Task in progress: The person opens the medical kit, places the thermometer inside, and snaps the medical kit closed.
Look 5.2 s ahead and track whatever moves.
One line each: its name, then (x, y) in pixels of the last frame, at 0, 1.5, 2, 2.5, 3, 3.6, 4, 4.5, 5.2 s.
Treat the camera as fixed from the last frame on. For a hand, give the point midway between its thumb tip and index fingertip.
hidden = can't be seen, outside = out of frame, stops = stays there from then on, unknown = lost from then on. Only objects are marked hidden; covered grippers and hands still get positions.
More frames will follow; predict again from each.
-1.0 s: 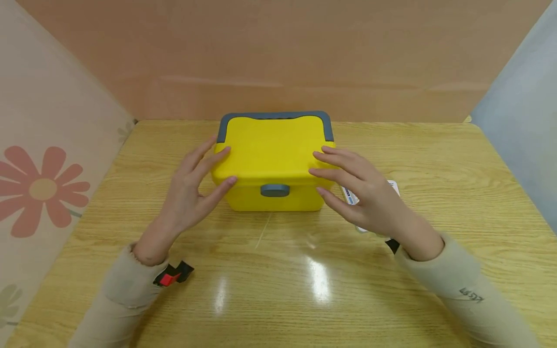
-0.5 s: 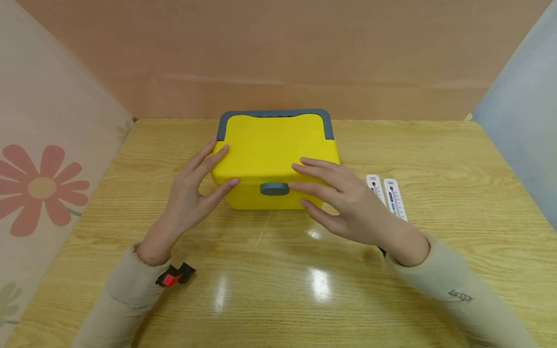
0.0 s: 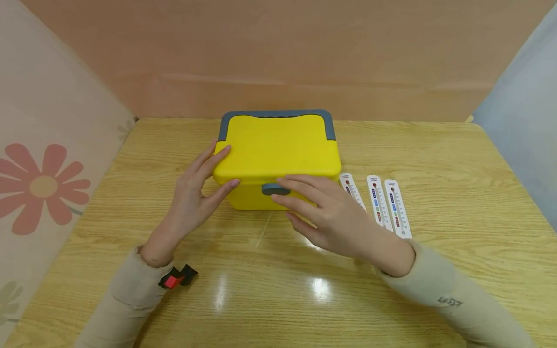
right hand: (283, 208) (276, 189) (276, 189) (276, 192) (280, 198) (287, 205) stops

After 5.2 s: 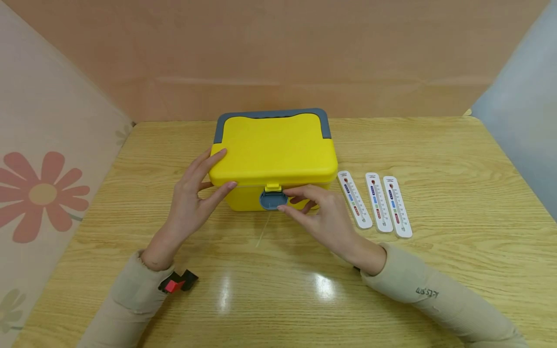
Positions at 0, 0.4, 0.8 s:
right hand: (286, 203) (287, 203) (301, 204)

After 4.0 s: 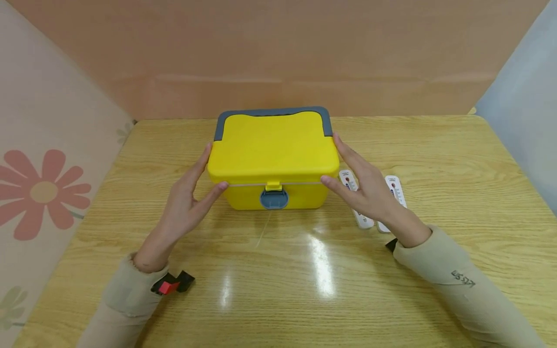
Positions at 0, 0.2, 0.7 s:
left hand: (219, 164) (219, 162) (214, 147)
right hand: (333, 156) (334, 154) (337, 138)

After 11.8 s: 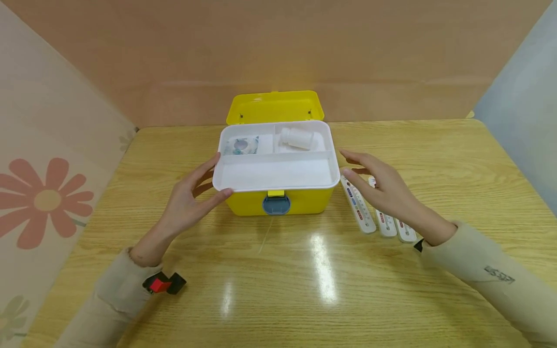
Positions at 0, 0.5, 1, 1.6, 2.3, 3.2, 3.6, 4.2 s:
white thermometer: (358, 203) (358, 203) (358, 203) (358, 203) (356, 203) (359, 194) (361, 191) (365, 194)
right hand: (349, 163) (355, 186) (357, 201) (366, 212) (366, 223) (377, 201) stops

